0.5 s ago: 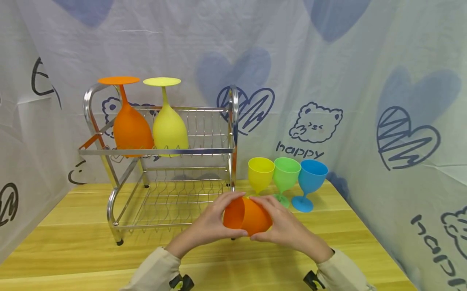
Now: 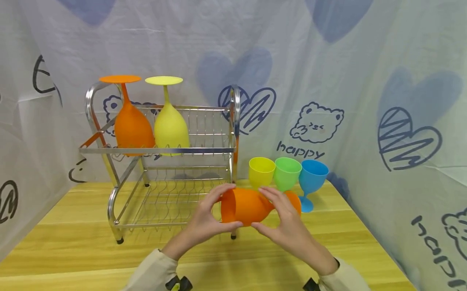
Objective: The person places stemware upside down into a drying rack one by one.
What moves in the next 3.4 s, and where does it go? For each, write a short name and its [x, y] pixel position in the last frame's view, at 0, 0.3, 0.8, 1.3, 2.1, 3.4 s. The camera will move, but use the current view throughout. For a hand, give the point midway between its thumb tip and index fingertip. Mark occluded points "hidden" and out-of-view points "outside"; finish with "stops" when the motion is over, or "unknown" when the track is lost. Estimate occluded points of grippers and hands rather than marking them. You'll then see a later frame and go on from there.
orange plastic goblet: [255, 206] [253, 195] [257, 188] [261, 185] [285, 149] [232, 96]
left hand: [237, 202] [225, 191] [223, 182] [228, 181] [131, 145] [107, 130]
right hand: [252, 205] [262, 203] [259, 187] [260, 184] [279, 151] [231, 99]

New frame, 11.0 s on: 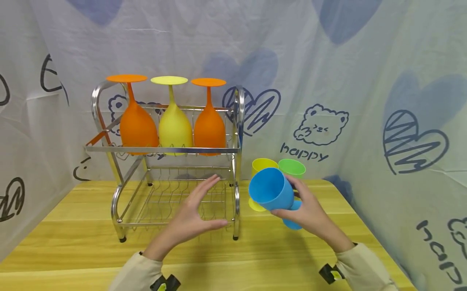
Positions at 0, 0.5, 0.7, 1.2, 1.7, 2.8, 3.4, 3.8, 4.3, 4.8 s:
blue plastic goblet: [276, 195] [264, 206] [261, 212] [258, 214] [253, 195] [251, 196] [248, 199] [238, 202] [219, 199] [185, 201]
left hand: [224, 196] [244, 202] [246, 207] [245, 209] [226, 192] [220, 193] [134, 189] [115, 191] [121, 195] [120, 196]
right hand: [273, 190] [256, 203] [252, 208] [252, 209] [259, 212] [255, 191] [248, 194] [239, 196] [222, 192] [186, 197]

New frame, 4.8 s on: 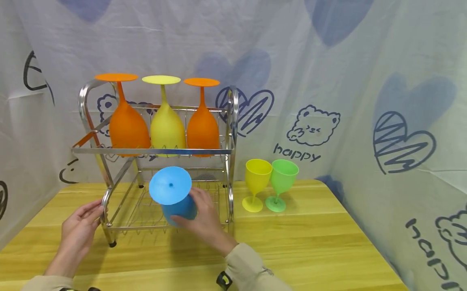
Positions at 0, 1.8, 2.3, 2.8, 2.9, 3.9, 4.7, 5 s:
blue plastic goblet: [178, 204] [140, 204] stops
left hand: [110, 199] [110, 201] [107, 199] [95, 191] [98, 194] [170, 206] [177, 208] [179, 208]
right hand: [179, 200] [147, 198] [153, 196] [160, 206] [163, 206] [276, 168] [283, 173] [283, 176]

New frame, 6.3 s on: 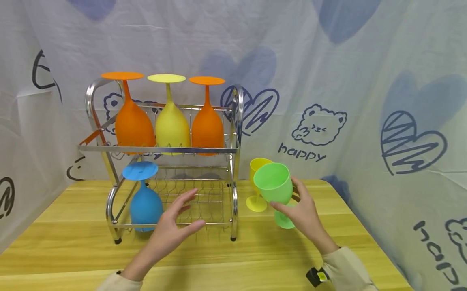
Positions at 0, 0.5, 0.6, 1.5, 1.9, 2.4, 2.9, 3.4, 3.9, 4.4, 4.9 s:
green plastic goblet: [277, 190] [260, 200] [259, 202] [250, 217] [246, 205] [244, 200] [248, 199] [247, 200] [241, 204] [233, 206] [218, 203]
left hand: [202, 201] [223, 197] [227, 197] [239, 209] [224, 200] [217, 196] [220, 196] [220, 197] [203, 211] [118, 192] [111, 196]
right hand: [275, 186] [259, 198] [257, 200] [247, 215] [259, 210] [256, 200] [247, 195] [247, 196] [241, 200] [234, 202] [219, 202]

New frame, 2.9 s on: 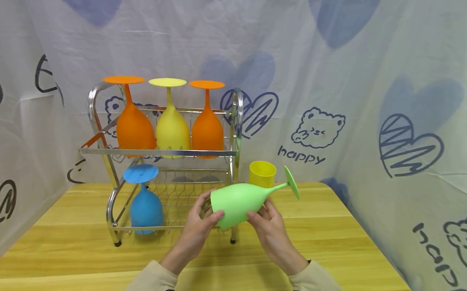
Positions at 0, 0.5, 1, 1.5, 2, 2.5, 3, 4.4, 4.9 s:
green plastic goblet: [247, 201] [247, 202] [241, 206] [233, 208] [218, 205] [201, 201] [182, 203] [176, 203] [177, 204]
left hand: [220, 198] [220, 199] [203, 213] [119, 195] [111, 198] [116, 197] [115, 198] [115, 198] [111, 197]
right hand: [247, 197] [247, 198] [241, 202] [234, 204] [219, 204] [200, 197] [184, 200] [181, 197] [188, 195]

